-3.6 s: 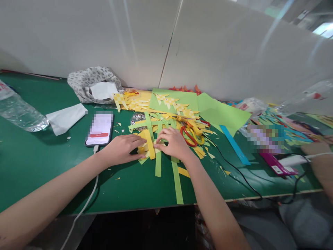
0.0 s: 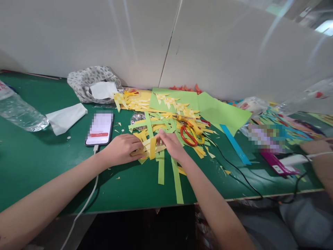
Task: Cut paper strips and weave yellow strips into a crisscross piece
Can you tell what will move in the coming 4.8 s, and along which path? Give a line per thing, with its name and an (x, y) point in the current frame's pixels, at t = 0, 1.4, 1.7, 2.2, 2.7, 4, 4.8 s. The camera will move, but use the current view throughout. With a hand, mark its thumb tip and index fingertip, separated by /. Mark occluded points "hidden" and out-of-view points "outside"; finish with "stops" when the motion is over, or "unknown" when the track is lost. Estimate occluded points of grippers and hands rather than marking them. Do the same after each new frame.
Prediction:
long yellow paper strip: hidden hidden hidden (129, 141) (127, 119) (169, 138) (156, 131)
left hand: (145, 154)/(141, 151) (143, 164)/(154, 155) (143, 162)/(152, 154) (134, 140)/(127, 139) (125, 122)/(120, 127) (145, 152)/(145, 152) (141, 154)/(147, 143)
right hand: (162, 127)/(153, 144) (153, 142)/(163, 142) (152, 140)/(157, 139) (156, 136)/(156, 136) (158, 133)/(157, 135) (175, 127)/(174, 133) (159, 135)/(154, 132)

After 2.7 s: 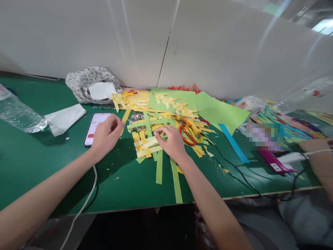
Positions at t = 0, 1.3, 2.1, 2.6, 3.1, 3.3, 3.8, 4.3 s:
long yellow paper strip: (125, 119) (168, 138) (155, 131) (162, 144) (161, 146) (161, 145) (160, 146) hidden
left hand: (123, 122)/(119, 128) (143, 152)/(143, 152) (140, 154)/(146, 143) (143, 151)/(146, 143) (141, 151)/(144, 147) (141, 150)/(142, 146) (141, 152)/(141, 147) (140, 145)/(139, 143)
right hand: (156, 133)/(156, 135) (174, 127)/(173, 133) (158, 135)/(152, 132) (150, 141)/(154, 140) (149, 148)/(152, 147) (151, 146)/(153, 146) (146, 145)/(143, 143) (149, 140)/(143, 135)

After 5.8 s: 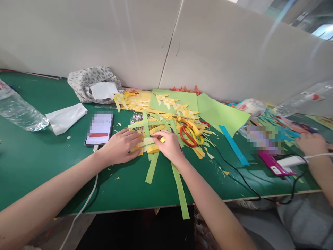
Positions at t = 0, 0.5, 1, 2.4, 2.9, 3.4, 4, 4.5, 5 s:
long yellow paper strip: (158, 144) (155, 145) (153, 146) (151, 149) stops
right hand: (154, 138)/(152, 136) (150, 136)/(150, 125) (156, 131)/(154, 120) (151, 138)/(151, 138) (151, 135)/(148, 139) (152, 138)/(146, 134) (150, 135)/(146, 126) (155, 133)/(153, 124) (149, 141)/(153, 146)

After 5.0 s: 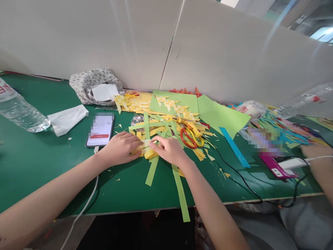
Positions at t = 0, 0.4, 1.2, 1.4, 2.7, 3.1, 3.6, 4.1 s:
long yellow paper strip: (151, 153) (154, 142) (140, 140) (140, 138) (152, 138) (157, 165) (153, 160) (144, 170)
left hand: (141, 151)/(142, 144) (141, 150)/(142, 144) (140, 152)/(135, 149) (140, 150)/(136, 149) (141, 150)/(141, 146) stops
right hand: (150, 143)/(153, 147) (151, 143)/(155, 149) (151, 145)/(142, 133) (151, 144)/(143, 136) (154, 141)/(150, 137) (143, 146)/(141, 136) (147, 144)/(144, 145) (143, 153)/(149, 150)

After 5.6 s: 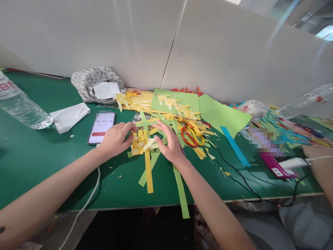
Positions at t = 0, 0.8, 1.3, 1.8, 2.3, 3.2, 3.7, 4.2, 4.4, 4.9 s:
woven yellow paper piece: (141, 143) (140, 143) (140, 145) (141, 144) (142, 145) (146, 133) (140, 137) (145, 153) (145, 151) (143, 155)
long yellow paper strip: (148, 167) (148, 167) (148, 167) (149, 167) (148, 167) (142, 148) (138, 139) (149, 153) (150, 151) (148, 155)
left hand: (131, 134)/(136, 132) (125, 140)/(140, 135) (129, 148)/(143, 141) (135, 145)/(140, 137) (132, 143)/(144, 141) (136, 131)/(141, 130) (146, 135)/(143, 132) (150, 148)/(150, 148) (150, 146)/(148, 148) (144, 145)/(146, 137)
right hand: (156, 138)/(154, 119) (150, 145)/(145, 145) (151, 145)/(146, 144) (151, 146)/(146, 144) (151, 146)/(146, 132) (164, 127)/(165, 121) (161, 126)/(159, 126) (151, 141)/(150, 131) (151, 141)/(150, 138) (151, 144)/(149, 143)

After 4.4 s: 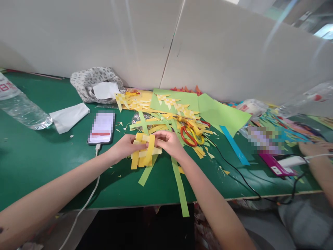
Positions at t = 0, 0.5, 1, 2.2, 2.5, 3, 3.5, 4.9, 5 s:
long yellow paper strip: (150, 150) (147, 155) (154, 131) (148, 134) (148, 134) (148, 134) (149, 134) (147, 155) (146, 158)
left hand: (149, 145)/(148, 148) (143, 145)/(146, 137) (145, 139)/(149, 141) (141, 142)/(146, 142) (142, 147)/(143, 143) (141, 153)/(144, 142) (141, 155)/(144, 143) (143, 146)/(143, 148) (143, 147)/(143, 148)
right hand: (150, 141)/(150, 137) (150, 143)/(148, 142) (152, 135)/(156, 135) (156, 137)/(158, 137) (152, 145)/(158, 143) (152, 151)/(155, 147) (153, 154)/(154, 149) (160, 128)/(150, 146) (156, 131)/(148, 147)

